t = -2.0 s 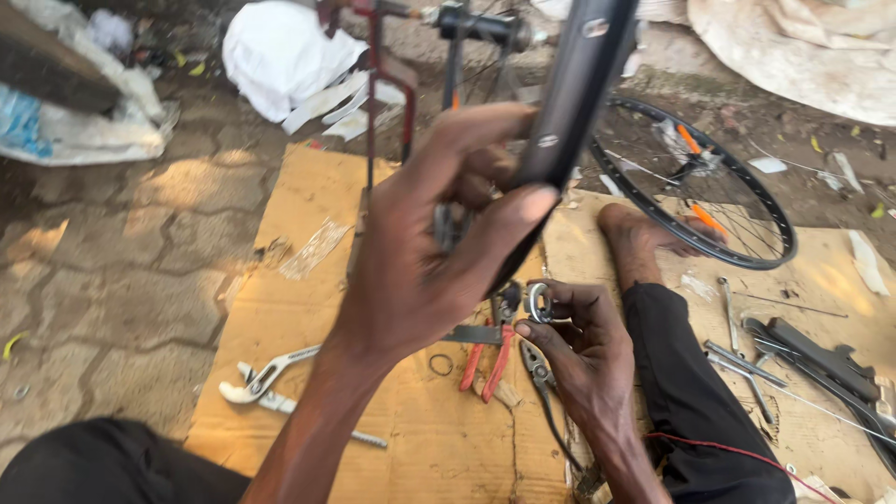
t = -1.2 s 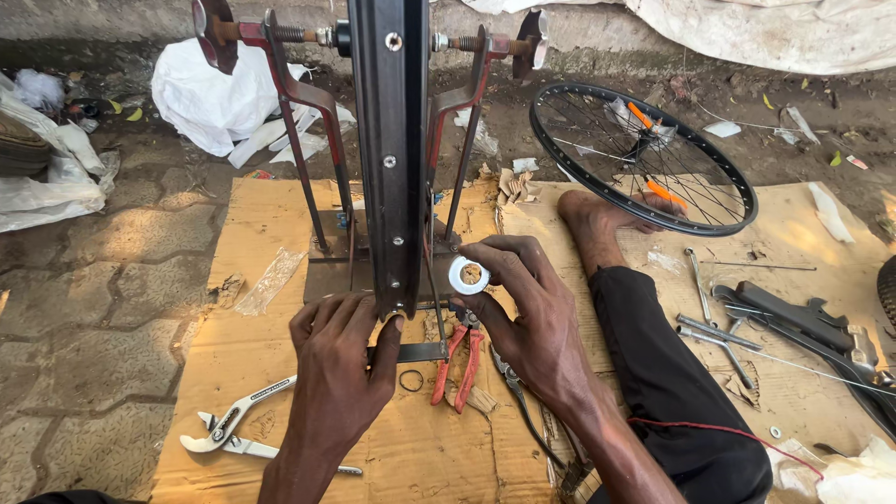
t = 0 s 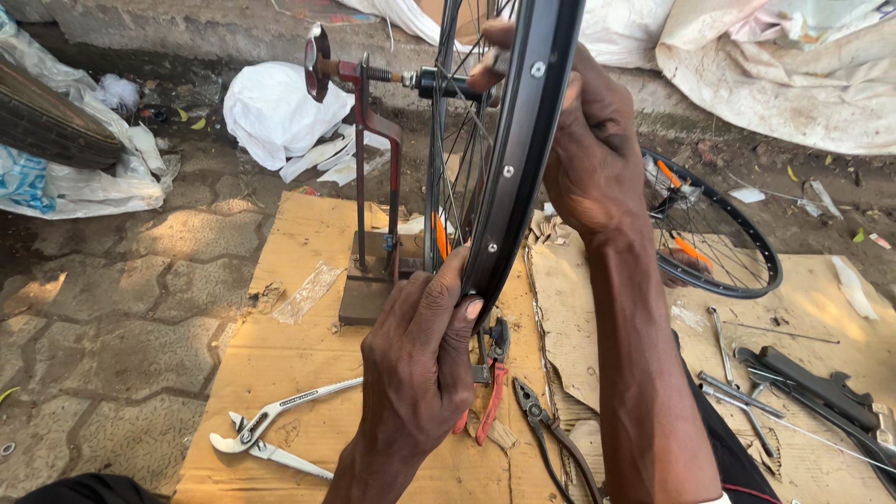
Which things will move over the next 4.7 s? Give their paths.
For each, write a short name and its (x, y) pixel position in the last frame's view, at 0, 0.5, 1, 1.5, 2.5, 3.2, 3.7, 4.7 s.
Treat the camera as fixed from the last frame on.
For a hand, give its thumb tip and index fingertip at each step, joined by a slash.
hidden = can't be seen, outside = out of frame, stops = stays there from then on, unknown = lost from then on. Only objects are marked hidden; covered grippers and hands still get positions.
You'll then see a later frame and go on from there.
round silver spoke wrench: (503, 62) hidden hidden hidden (507, 78) (492, 125) (499, 112) (500, 127)
left hand: (463, 301)/(461, 251) (462, 308)/(459, 245) (460, 308)/(461, 247) (471, 294)/(450, 230) (470, 305)/(467, 252) (469, 299)/(465, 238) (470, 293)/(471, 242) (477, 286)/(457, 224)
right hand: (562, 95)/(511, 61) (486, 103)/(534, 66) (520, 116)/(574, 104) (517, 111)/(535, 62) (493, 103)/(544, 98) (542, 123)/(509, 115) (480, 142)/(536, 130) (509, 156)/(517, 130)

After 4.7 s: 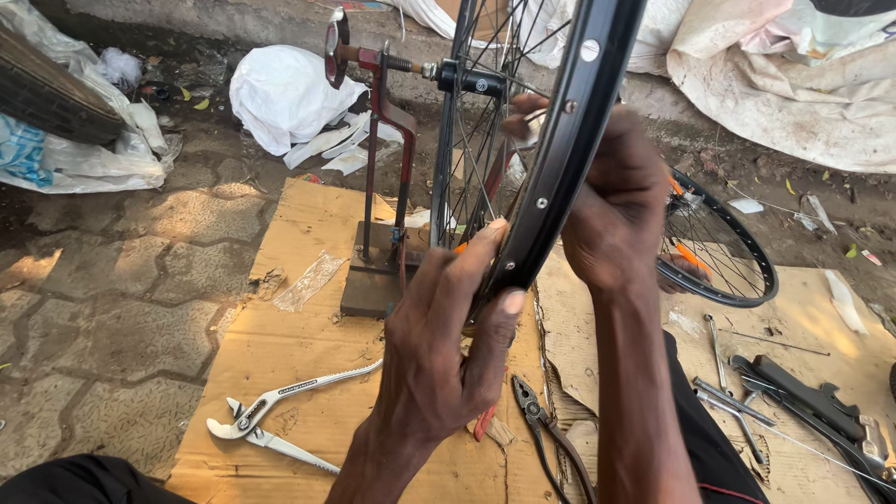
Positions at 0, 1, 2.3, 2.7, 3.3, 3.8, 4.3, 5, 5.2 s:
black spoked bicycle wheel: (526, 140) (528, 142) (520, 208) (521, 197) (528, 185) (509, 188) (527, 184) (541, 181) (549, 174)
round silver spoke wrench: (535, 126) (524, 156) (510, 365) stops
left hand: (506, 284)/(488, 221) (501, 276)/(494, 201) (461, 231)/(455, 243) (528, 223)/(502, 194) (427, 236)/(455, 288) (510, 256)/(486, 247) (578, 236)/(506, 239) (428, 239)/(487, 295) (459, 240)/(437, 313)
right hand: (541, 156)/(552, 130) (492, 169)/(554, 164) (491, 385)/(501, 373) stops

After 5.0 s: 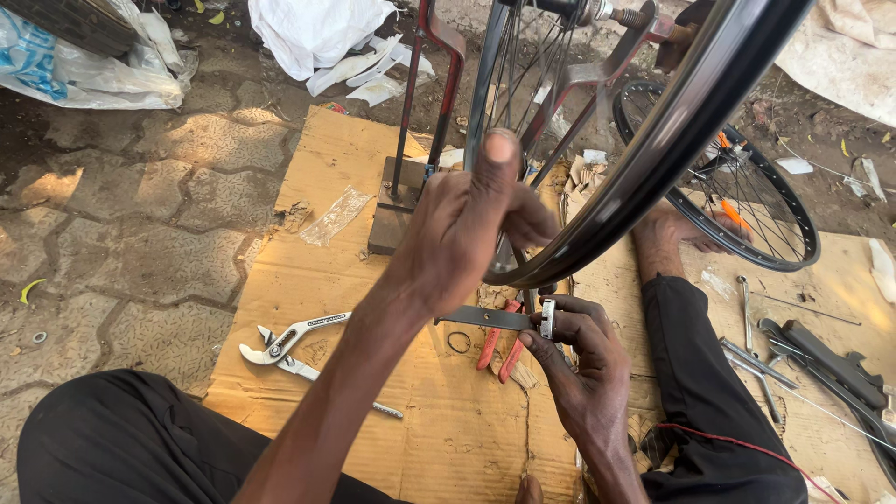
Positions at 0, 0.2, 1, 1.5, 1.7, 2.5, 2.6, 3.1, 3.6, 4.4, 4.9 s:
black spoked bicycle wheel: (623, 112) (617, 111) (629, 106) (647, 76) (651, 77) (552, 97) (555, 94) (592, 75) (618, 66) (626, 59) (607, 63)
round silver spoke wrench: (547, 318) (548, 316) (545, 320) (544, 315) (564, 305) (579, 253) (577, 252) hidden hidden hidden (618, 41)
left hand: (490, 172)/(537, 242) (508, 182)/(474, 259) (527, 103)/(540, 142) (680, 115)/(681, 23) (630, 162)/(620, 75) (484, 285)/(485, 266) (485, 283)/(486, 267) (532, 272)/(526, 262) (540, 259)/(537, 218) (556, 243)/(562, 203) (527, 263)/(535, 233)
right hand: (527, 338)/(533, 325) (525, 338)/(531, 323) (523, 339)/(531, 321) (527, 338)/(534, 320) (545, 326)/(543, 308) (562, 278)/(597, 228) (563, 278)/(598, 227) (603, 110)/(639, 57) outside outside (663, 48)/(640, 34)

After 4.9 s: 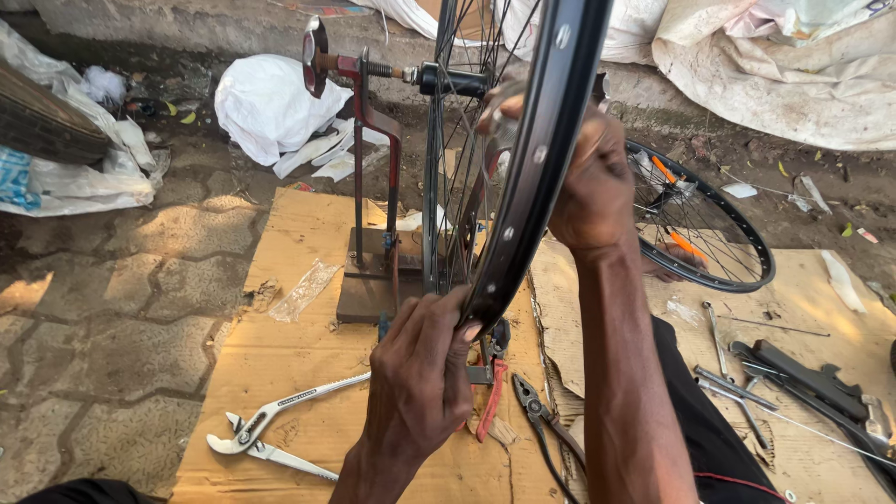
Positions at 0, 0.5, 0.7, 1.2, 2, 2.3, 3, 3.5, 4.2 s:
round silver spoke wrench: (503, 126) (510, 66) hidden hidden hidden (520, 79) (508, 97) (500, 110) (504, 99)
left hand: (464, 317)/(469, 288) (475, 296)/(476, 268) (476, 299)/(476, 271) (474, 304)/(477, 281) (469, 306)/(470, 275) (472, 309)/(474, 285) (483, 290)/(477, 252) (474, 296)/(469, 245) (474, 287)/(470, 234)
right hand: (539, 128)/(519, 119) (494, 87)/(568, 71) (528, 33)/(574, 84) (503, 106)/(552, 112) (544, 106)/(524, 70) (489, 102)/(550, 121) (534, 139)/(586, 113) (548, 94)/(497, 83) (492, 123)/(566, 69)

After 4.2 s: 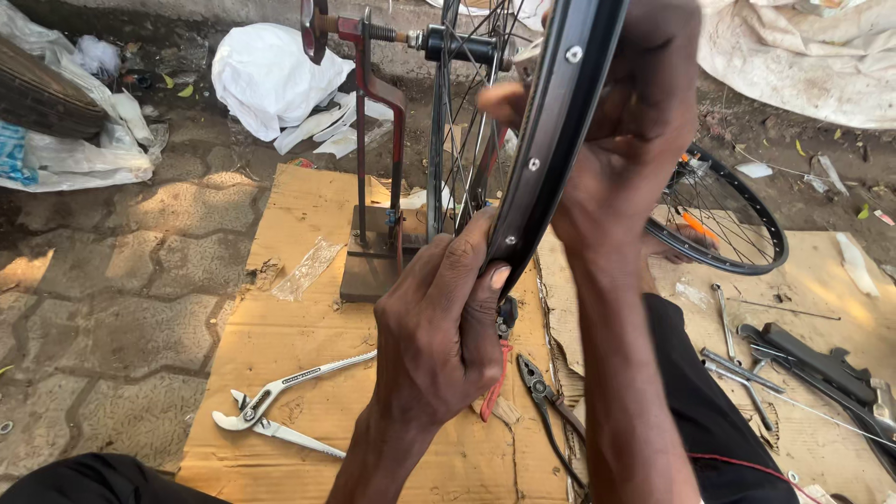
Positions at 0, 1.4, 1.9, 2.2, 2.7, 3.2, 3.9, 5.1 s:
black spoked bicycle wheel: (515, 119) (518, 117) (518, 114) (516, 111) (525, 102) (528, 106) (513, 152) (494, 176)
round silver spoke wrench: (528, 59) hidden hidden hidden (526, 93) (530, 65) (545, 271) (522, 349)
left hand: (490, 266)/(486, 209) (487, 276)/(487, 218) (484, 269)/(487, 210) (490, 259)/(489, 206) (516, 228)/(498, 148) (506, 236)/(492, 153) (431, 303)/(448, 286) (541, 180)/(545, 87)
right hand: (514, 86)/(600, 25) (588, 48)/(537, 38) (543, 42)/(593, 65) (559, 73)/(594, 62) (585, 73)/(540, 60) (523, 84)/(566, 84) (530, 297)/(540, 301) (500, 370)/(505, 363)

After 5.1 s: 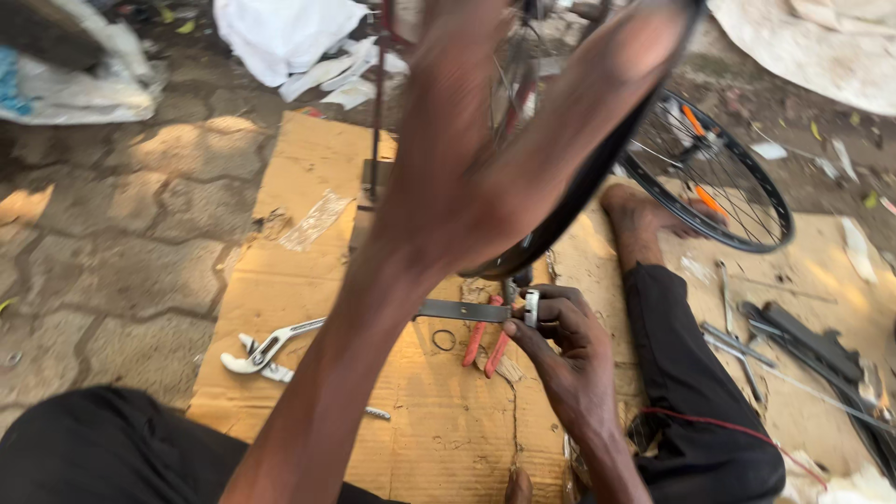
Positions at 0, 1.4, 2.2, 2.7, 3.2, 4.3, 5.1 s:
black spoked bicycle wheel: (539, 105) (515, 120) (511, 124) (516, 122) (510, 123) (528, 98) (578, 65)
round silver spoke wrench: (531, 308) (535, 303) (534, 302) (535, 304) (532, 301) (448, 420) (596, 286)
left hand: (594, 106)/(603, 6) (450, 141)/(456, 132) (608, 129)/(554, 146) (608, 161)/(546, 185) (596, 84)/(553, 100) (605, 120)/(566, 142) (524, 175)/(503, 181)
right hand: (508, 327)/(513, 321) (511, 324)/(516, 315) (511, 321)/(517, 313) (513, 322)/(517, 314) (511, 320)/(516, 310) (422, 437)/(420, 423) (575, 306)/(605, 279)

